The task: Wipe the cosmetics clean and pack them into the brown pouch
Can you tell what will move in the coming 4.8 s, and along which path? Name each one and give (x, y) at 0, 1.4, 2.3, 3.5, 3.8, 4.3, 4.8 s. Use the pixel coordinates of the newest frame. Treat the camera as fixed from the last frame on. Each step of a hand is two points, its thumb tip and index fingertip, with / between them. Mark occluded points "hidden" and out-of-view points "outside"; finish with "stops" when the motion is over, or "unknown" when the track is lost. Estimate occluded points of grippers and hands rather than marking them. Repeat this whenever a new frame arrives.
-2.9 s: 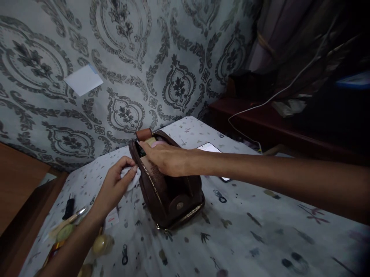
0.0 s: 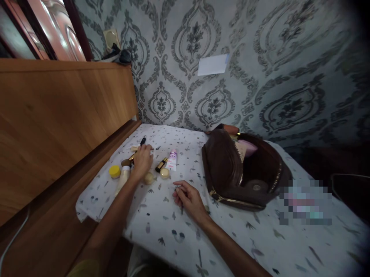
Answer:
red jar with gold lid: hidden (182, 180) (180, 188) (179, 187) (186, 187) (183, 188) (178, 185)
white wipe: hidden (182, 188) (173, 181) (172, 183) (177, 190) (175, 184) (170, 181)
left hand: (152, 154)/(153, 150) (184, 184)/(182, 174) (178, 169)/(175, 177) (175, 171)/(176, 176) (185, 183)/(185, 181) (179, 174)/(179, 180) (173, 169)/(176, 174)
right hand: (175, 189)/(173, 186) (173, 196)/(175, 178) (172, 197)/(176, 182) (183, 193)/(180, 180) (183, 200)/(179, 180) (183, 193)/(184, 184) (184, 189)/(179, 178)

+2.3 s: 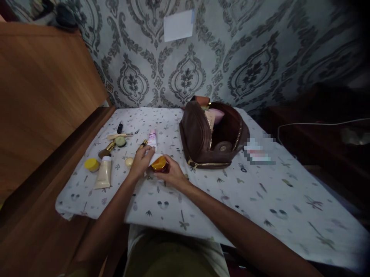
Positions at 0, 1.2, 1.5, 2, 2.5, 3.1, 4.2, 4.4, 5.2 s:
red jar with gold lid: (160, 165) (161, 162) (168, 161) (164, 163) (157, 161) (158, 157) (158, 162) (163, 159) (204, 163)
white wipe: (153, 159) (151, 161) (157, 166) (153, 162) (149, 161) (160, 170) (153, 158) (155, 157) (174, 132)
left hand: (155, 147)/(154, 155) (151, 149)/(154, 155) (162, 159)/(164, 157) (156, 151)/(158, 158) (150, 148)/(154, 153) (159, 157)/(158, 153) (152, 147)/(160, 152) (161, 155)/(162, 151) (185, 129)/(184, 127)
right hand: (153, 174)/(156, 159) (161, 168)/(158, 157) (160, 174)/(156, 157) (160, 167)/(163, 160) (161, 164)/(157, 156) (163, 160)/(158, 155) (156, 172)/(163, 155) unknown

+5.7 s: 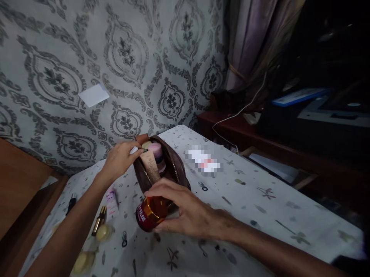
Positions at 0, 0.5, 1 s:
red jar with gold lid: (151, 212) (153, 218) (172, 168)
brown zippered pouch: (161, 170) (163, 171) (159, 180)
left hand: (143, 148)/(143, 150) (149, 153)/(146, 152) (142, 159)/(146, 153)
right hand: (153, 234)/(141, 199) (152, 241)/(144, 206) (171, 181)/(167, 157)

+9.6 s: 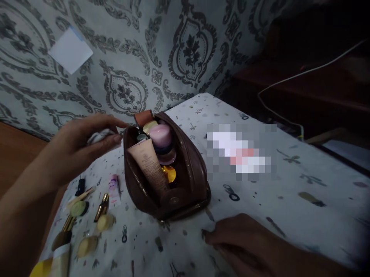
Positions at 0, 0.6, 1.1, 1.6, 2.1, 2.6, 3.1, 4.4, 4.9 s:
green jar with dark lid: (79, 209) (79, 209) (79, 209) (87, 219) (101, 236) (115, 236) (114, 267) (109, 255) (116, 243)
white wipe: hidden hidden hidden hidden (82, 275) outside outside (91, 276) (108, 257)
left hand: (125, 138)/(128, 130) (33, 254)/(47, 259) (33, 268)/(51, 254) unknown
right hand: (224, 247)/(207, 245) outside outside outside/(97, 276) outside/(95, 244) (93, 274)/(109, 238) outside/(93, 272) outside/(88, 259) outside/(92, 252)

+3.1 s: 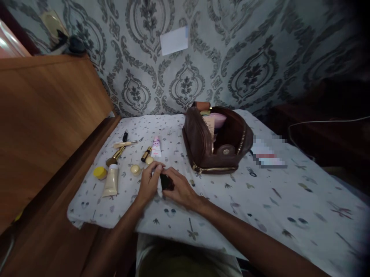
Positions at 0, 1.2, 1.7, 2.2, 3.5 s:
green jar with dark lid: (166, 182) (160, 177) stops
white wipe: (158, 182) (154, 179) (159, 177) (158, 176) (156, 175)
left hand: (162, 165)/(165, 168) (160, 184)/(162, 170) (160, 172)/(159, 166) (160, 167)/(163, 167) (157, 164)/(160, 170)
right hand: (161, 188)/(158, 176) (158, 187)/(160, 167) (162, 184)/(163, 165) (159, 187)/(164, 169) (162, 183)/(160, 165)

